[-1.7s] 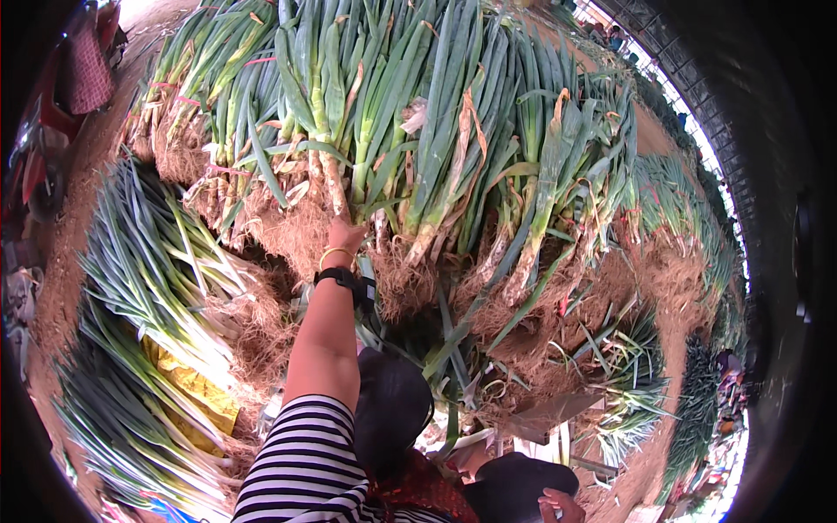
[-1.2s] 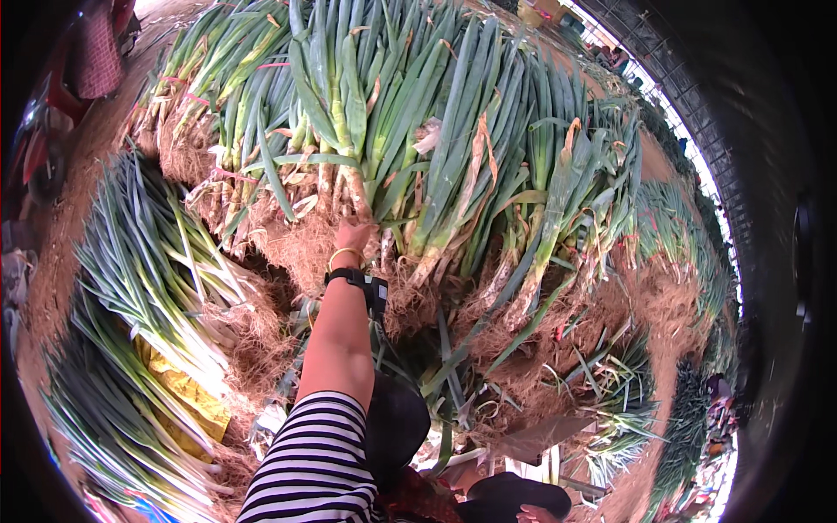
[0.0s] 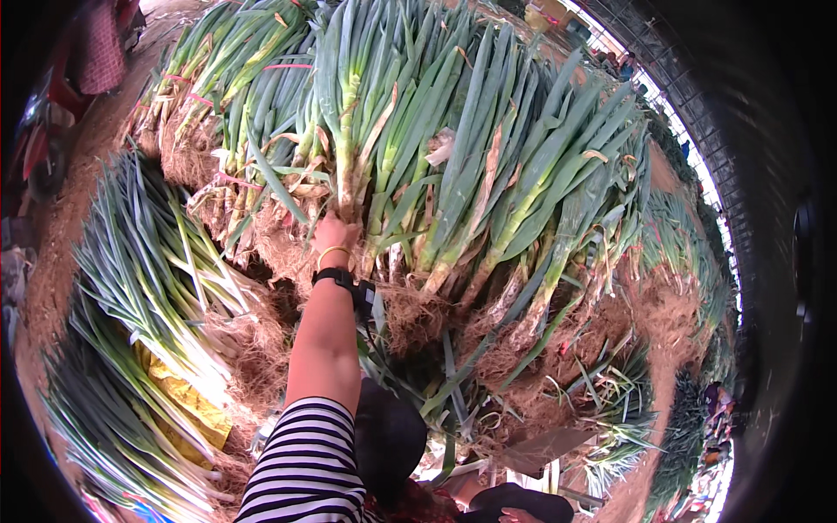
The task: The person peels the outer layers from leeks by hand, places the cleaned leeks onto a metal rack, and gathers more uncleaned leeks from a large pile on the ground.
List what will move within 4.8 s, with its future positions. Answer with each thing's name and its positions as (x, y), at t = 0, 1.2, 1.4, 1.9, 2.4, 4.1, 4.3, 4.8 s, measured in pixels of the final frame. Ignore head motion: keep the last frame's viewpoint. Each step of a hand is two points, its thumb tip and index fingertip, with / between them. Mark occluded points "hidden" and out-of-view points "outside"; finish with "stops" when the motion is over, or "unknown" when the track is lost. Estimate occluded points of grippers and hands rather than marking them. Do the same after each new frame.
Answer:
large leek with a long white stalk: (347, 128) (539, 397) (532, 445) (549, 424) (514, 411) (457, 414) (429, 394) (353, 395)
long green leek leaf: hidden hidden hidden hidden hidden (625, 347) (536, 323) (458, 383)
left hand: (352, 226)/(338, 218) (454, 489)/(459, 452) (426, 393)/(427, 379) (519, 415)/(525, 376) (471, 347)/(487, 298) (471, 431)/(492, 368) (448, 424)/(466, 343) (424, 509)/(462, 346)

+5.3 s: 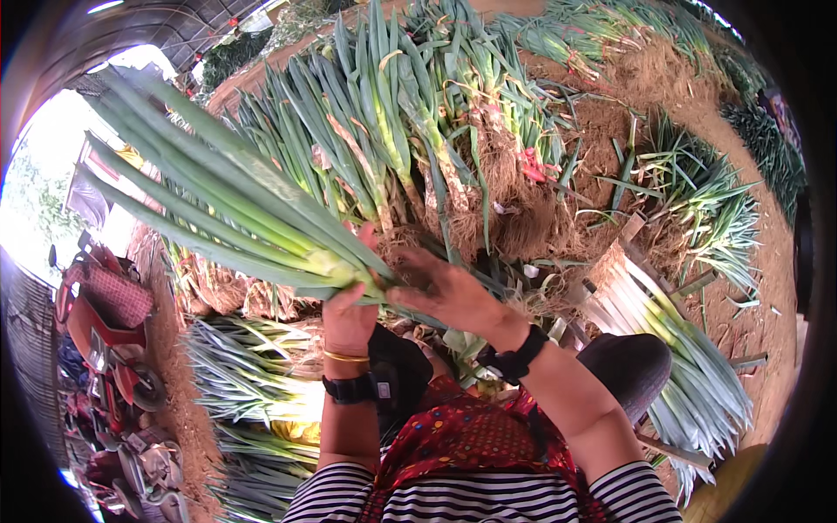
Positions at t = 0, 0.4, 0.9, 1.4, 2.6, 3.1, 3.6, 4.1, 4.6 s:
large leek with a long white stalk: (343, 268) (371, 263) (356, 277) (372, 286) (320, 301) (343, 294) (340, 295) (346, 291) (344, 269)
long green leek leaf: hidden hidden (350, 156) (418, 129) hidden hidden hidden hidden hidden
left hand: (358, 286)/(342, 228) (386, 265)/(375, 237) (367, 298)/(368, 245) (348, 261)/(357, 255) (283, 292)/(291, 275) (316, 278)/(325, 257) (306, 280)/(316, 248) (322, 266)/(334, 258) (367, 248)/(367, 257)
right hand: (400, 292)/(403, 261) (409, 272)/(404, 261) (415, 270)/(412, 267) (447, 238)/(441, 250) (418, 288)/(416, 244) (424, 297)/(437, 292) (436, 293)/(440, 294) (451, 302)/(454, 305) (462, 315)/(467, 318)

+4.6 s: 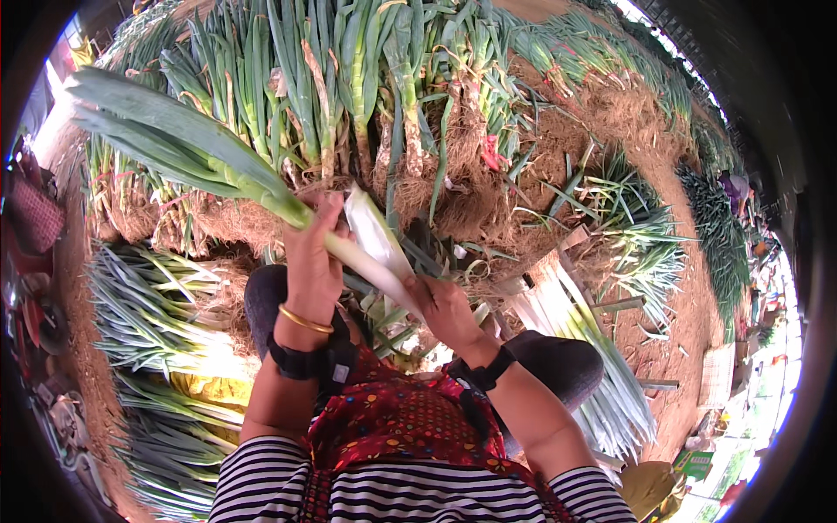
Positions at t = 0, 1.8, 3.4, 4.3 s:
large leek with a long white stalk: (290, 209) (240, 190) (249, 207) (246, 211)
left hand: (328, 190)/(324, 200) (306, 201)/(267, 166) (309, 228)/(292, 188) (272, 203)/(273, 189)
right hand: (411, 285)/(412, 289) (374, 275)/(379, 243) (406, 289)/(400, 254) (409, 296)/(402, 295)

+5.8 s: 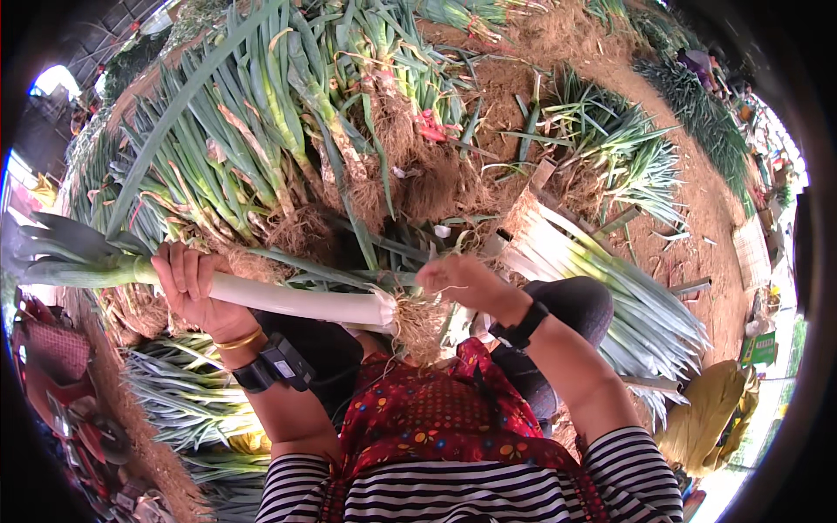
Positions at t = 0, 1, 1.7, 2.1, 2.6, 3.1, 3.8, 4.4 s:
large leek with a long white stalk: (183, 277) (185, 269) (183, 235) (369, 75) (677, 247) (652, 259) (608, 261) (601, 256)
left hand: (153, 260)/(167, 273) (156, 246)/(172, 269) (151, 205)/(161, 230) (375, 6)/(369, 18) (659, 259)/(666, 250) (575, 257)/(588, 252) (571, 276)/(580, 246) (572, 276)/(580, 246)
right hand: (426, 286)/(417, 275) (422, 317)/(412, 294) (469, 319)/(449, 290) (761, 239)/(754, 222) (731, 274)/(729, 247) (696, 291)/(695, 272) (634, 285)/(637, 269) (612, 268)/(620, 267)

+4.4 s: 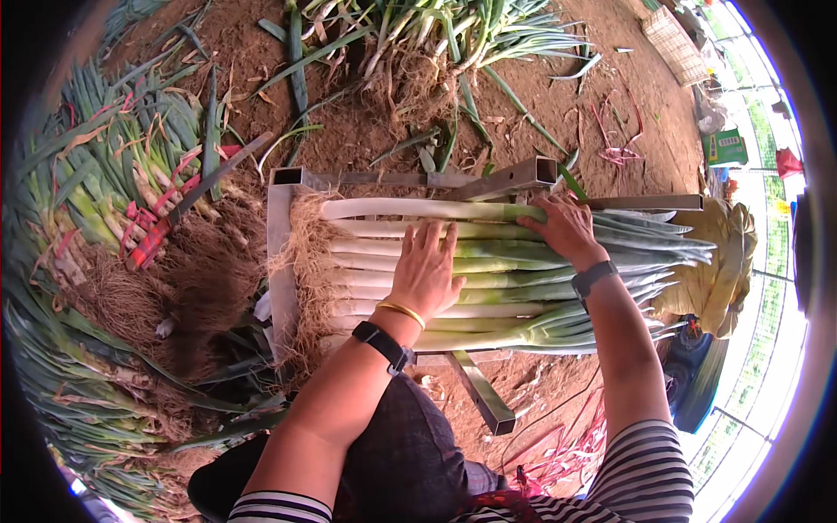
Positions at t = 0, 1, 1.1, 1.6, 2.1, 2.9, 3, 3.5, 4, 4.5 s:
left hand: (462, 276)/(453, 222) (419, 229)/(403, 200) (414, 230)/(398, 201) (412, 226)/(400, 196) (403, 255)/(385, 212) (262, 434)/(233, 405) (270, 429)/(240, 400) (250, 424)/(247, 408) (322, 494)/(305, 467) (388, 490)/(375, 478)
right hand: (522, 219)/(535, 201) (544, 212)/(546, 204) (554, 212)/(559, 207) (619, 217)/(624, 205) (560, 244)/(565, 212) (482, 343)/(472, 325) (480, 338)/(469, 319) (476, 332)/(474, 307) (474, 405)/(496, 379) (442, 441)/(449, 412)

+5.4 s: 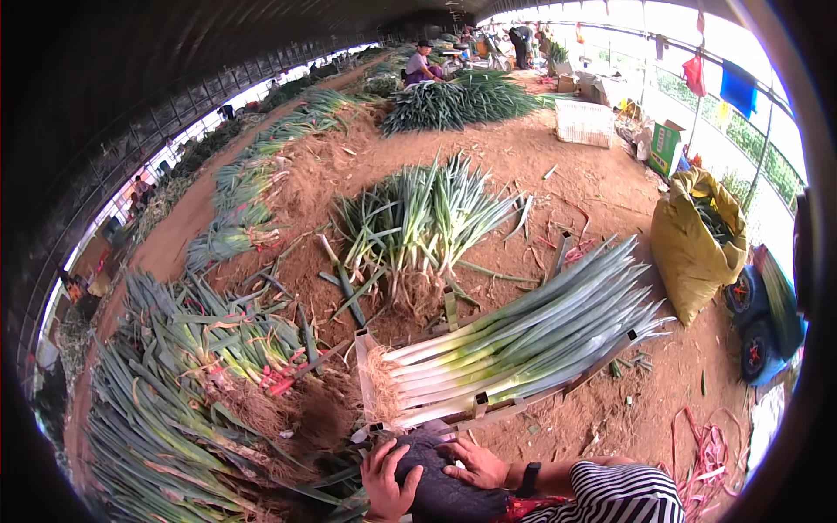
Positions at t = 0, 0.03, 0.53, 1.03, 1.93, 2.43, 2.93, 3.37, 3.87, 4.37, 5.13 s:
leek with a dirty stalk and withered leaf: hidden hidden hidden hidden hidden (193, 440) (207, 418) (211, 443) (223, 471) outside outside
left hand: (418, 466)/(405, 449) (418, 466)/(405, 449) (423, 466)/(408, 448) (426, 468)/(409, 451) (236, 490)/(236, 487) (209, 502)/(211, 498) (204, 505)/(205, 501) (211, 513)/(214, 508) (198, 507)/(197, 491) outside/(226, 520) outside

